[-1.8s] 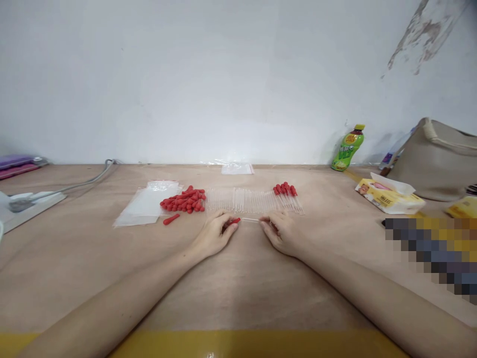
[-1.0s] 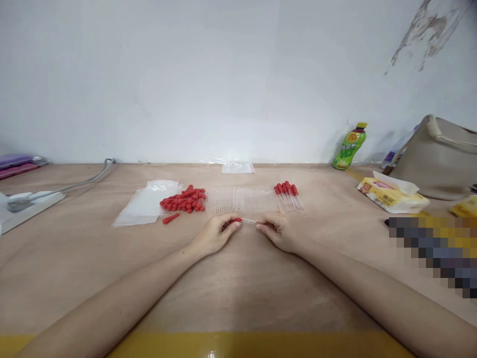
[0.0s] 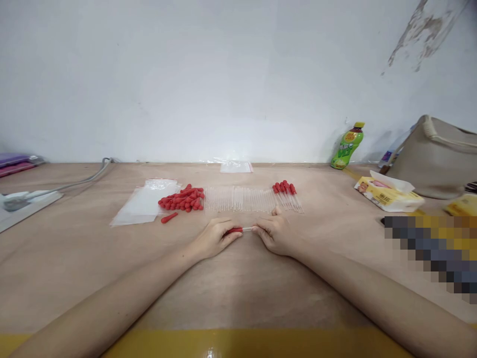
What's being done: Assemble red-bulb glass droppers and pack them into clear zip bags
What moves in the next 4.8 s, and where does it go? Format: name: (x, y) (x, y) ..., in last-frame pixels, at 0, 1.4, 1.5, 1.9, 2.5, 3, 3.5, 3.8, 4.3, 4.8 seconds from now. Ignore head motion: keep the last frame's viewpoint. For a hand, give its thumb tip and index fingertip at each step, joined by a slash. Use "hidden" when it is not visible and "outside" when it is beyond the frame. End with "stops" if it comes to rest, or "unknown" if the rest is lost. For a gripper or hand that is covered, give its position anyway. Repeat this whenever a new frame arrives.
red rubber bulb: (236, 230) (276, 189) stops
clear glass dropper tube: (250, 229) hidden hidden hidden (280, 201) stops
red rubber bulb: (169, 218) (169, 218) (169, 218) (175, 213) (232, 221) (232, 219) (229, 218) (231, 222) (229, 223) (231, 228)
clear glass dropper tube: hidden hidden hidden hidden (254, 209) (248, 218) (245, 221) (246, 224) (245, 222) (248, 227)
left hand: (241, 232)/(244, 232) (201, 220)/(205, 222) (183, 220)/(188, 222) (166, 217)/(166, 223) (233, 223)/(231, 223) (235, 222)/(238, 222) (235, 219)/(236, 223) (236, 224)/(238, 227) (236, 226)/(238, 224) (238, 230)/(239, 228)
right hand: (254, 227)/(259, 234) (277, 195)/(280, 203) (277, 196)/(278, 202) (277, 199)/(277, 200) (264, 216)/(258, 212) (258, 225)/(250, 221) (252, 230)/(248, 229) (253, 227)/(247, 227) (258, 224)/(249, 223) (255, 226)/(254, 229)

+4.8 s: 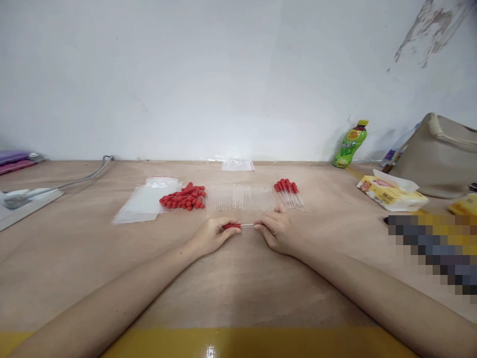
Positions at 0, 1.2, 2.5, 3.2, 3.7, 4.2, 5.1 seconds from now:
red rubber bulb: (233, 227) (232, 227) (274, 187) stops
clear glass dropper tube: (250, 226) (249, 227) hidden hidden (279, 200) stops
red rubber bulb: hidden hidden hidden hidden hidden (213, 203) (234, 220)
clear glass dropper tube: hidden hidden hidden hidden (259, 202) (258, 208) (251, 217)
left hand: (240, 229)/(241, 226) (239, 230)/(240, 227) (236, 226)/(236, 218) (235, 226)/(236, 220) (201, 202)/(196, 203) (209, 205)/(209, 205) (238, 222)/(238, 222)
right hand: (257, 224)/(256, 228) (253, 226)/(254, 231) (277, 192)/(280, 197) (274, 194)/(273, 198) (265, 207)/(265, 208) (267, 215)/(260, 212) (260, 221)/(258, 223)

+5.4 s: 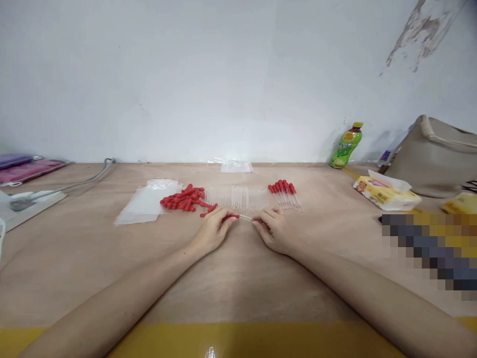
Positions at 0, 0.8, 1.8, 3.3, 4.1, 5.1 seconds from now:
red rubber bulb: (233, 217) (235, 226) (235, 230) (275, 185) hidden hidden
clear glass dropper tube: (247, 218) (248, 225) (247, 229) hidden hidden hidden
red rubber bulb: (203, 215) (203, 215) (203, 215) (203, 215) hidden (234, 217)
clear glass dropper tube: hidden hidden hidden hidden (265, 195) (249, 219)
left hand: (234, 218)/(237, 218) (239, 227)/(242, 228) (241, 233)/(244, 231) (235, 228)/(239, 220) (210, 212)/(207, 215) (236, 220)/(229, 218)
right hand: (256, 222)/(254, 224) (257, 224)/(254, 227) (248, 228)/(251, 237) (274, 190)/(279, 197) (269, 193)/(271, 195) (258, 224)/(253, 222)

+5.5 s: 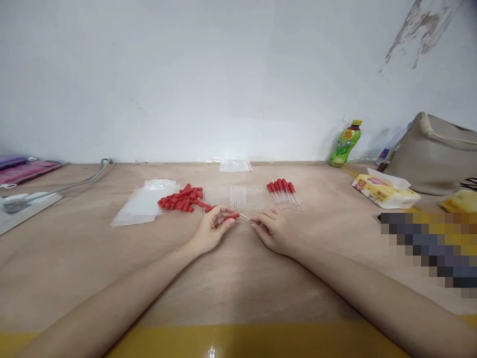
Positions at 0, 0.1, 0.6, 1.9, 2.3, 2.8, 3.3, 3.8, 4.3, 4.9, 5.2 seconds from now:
red rubber bulb: (232, 217) (231, 218) (233, 225) (235, 231) (234, 233) (254, 203) (280, 185) hidden hidden hidden hidden
clear glass dropper tube: (247, 219) (247, 220) (247, 226) (249, 231) (248, 232) (265, 210) hidden hidden hidden hidden hidden
red rubber bulb: (209, 209) (209, 209) (209, 209) (209, 209) (209, 209) (209, 209) (209, 209) (209, 209) (207, 212) (225, 223) (230, 221)
clear glass dropper tube: hidden hidden hidden hidden hidden hidden hidden hidden (262, 189) (247, 221) (245, 222)
left hand: (236, 221)/(233, 214) (236, 221)/(236, 216) (240, 227)/(240, 227) (241, 235)/(244, 232) (241, 235)/(244, 232) (233, 228)/(236, 212) (233, 229)/(237, 221) (218, 215)/(212, 212) (213, 215)/(212, 212) (230, 224)/(234, 222) (233, 221)/(235, 222)
right hand: (255, 225)/(251, 224) (254, 227)/(250, 226) (255, 228)/(252, 230) (251, 229)/(255, 239) (249, 228)/(252, 242) (266, 211)/(270, 221) (279, 193)/(282, 200) (265, 196)/(266, 200) (264, 193)/(266, 200) (255, 224)/(251, 224) (254, 224)/(249, 223)

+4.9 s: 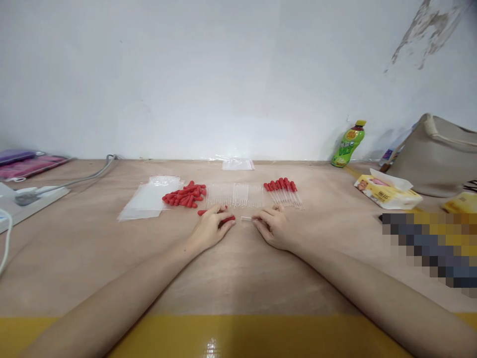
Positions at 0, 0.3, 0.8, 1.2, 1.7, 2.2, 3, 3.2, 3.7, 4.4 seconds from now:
red rubber bulb: (228, 219) (233, 217) (234, 220) (235, 225) (235, 225) (234, 222) (239, 228) (263, 190) (281, 184) hidden
clear glass dropper tube: (249, 218) (247, 218) (247, 221) (248, 224) (248, 226) (250, 223) (253, 228) (273, 199) hidden hidden
red rubber bulb: (222, 209) (222, 209) (222, 209) (222, 209) (222, 209) (222, 209) (222, 209) (222, 209) (221, 211) (234, 225)
left hand: (233, 221)/(236, 219) (236, 217)/(237, 219) (238, 222)/(240, 223) (241, 228)/(242, 228) (240, 228)/(241, 228) (239, 226)/(240, 222) (240, 230)/(241, 218) (230, 220)/(229, 210) (224, 214)/(220, 209) (231, 227)/(233, 223)
right hand: (257, 221)/(253, 221) (255, 221)/(251, 220) (254, 224)/(249, 223) (259, 222)/(250, 225) (260, 224)/(250, 226) (258, 223)/(257, 224) (258, 225)/(261, 229) (273, 202)/(275, 208) (279, 190)/(283, 197) (261, 195)/(263, 196)

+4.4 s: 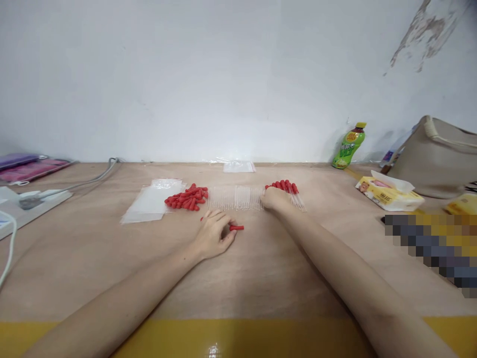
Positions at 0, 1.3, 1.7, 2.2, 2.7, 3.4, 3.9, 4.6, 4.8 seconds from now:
red rubber bulb: (236, 228) (234, 222) (236, 226) (237, 226) (236, 226) (277, 186) hidden hidden hidden
clear glass dropper tube: (262, 198) (249, 225) (249, 226) (251, 225) (250, 226) hidden hidden hidden hidden
red rubber bulb: (202, 219) (202, 219) (202, 219) (202, 219) (202, 219) (218, 218) (229, 217) stops
clear glass dropper tube: hidden hidden hidden hidden hidden hidden hidden (260, 186) (253, 205)
left hand: (233, 230)/(235, 226) (239, 224)/(240, 226) (241, 229)/(243, 228) (242, 230)/(243, 227) (243, 230)/(243, 227) (214, 218)/(213, 220) (230, 219)/(231, 221) (232, 220)/(234, 219) (236, 220)/(236, 220)
right hand: (262, 197)/(265, 199) (256, 228)/(250, 227) (260, 226)/(252, 225) (258, 224)/(257, 229) (252, 226)/(252, 230) (275, 191)/(278, 199) (270, 190)/(275, 197) (266, 193)/(265, 193) (262, 210)/(256, 206)

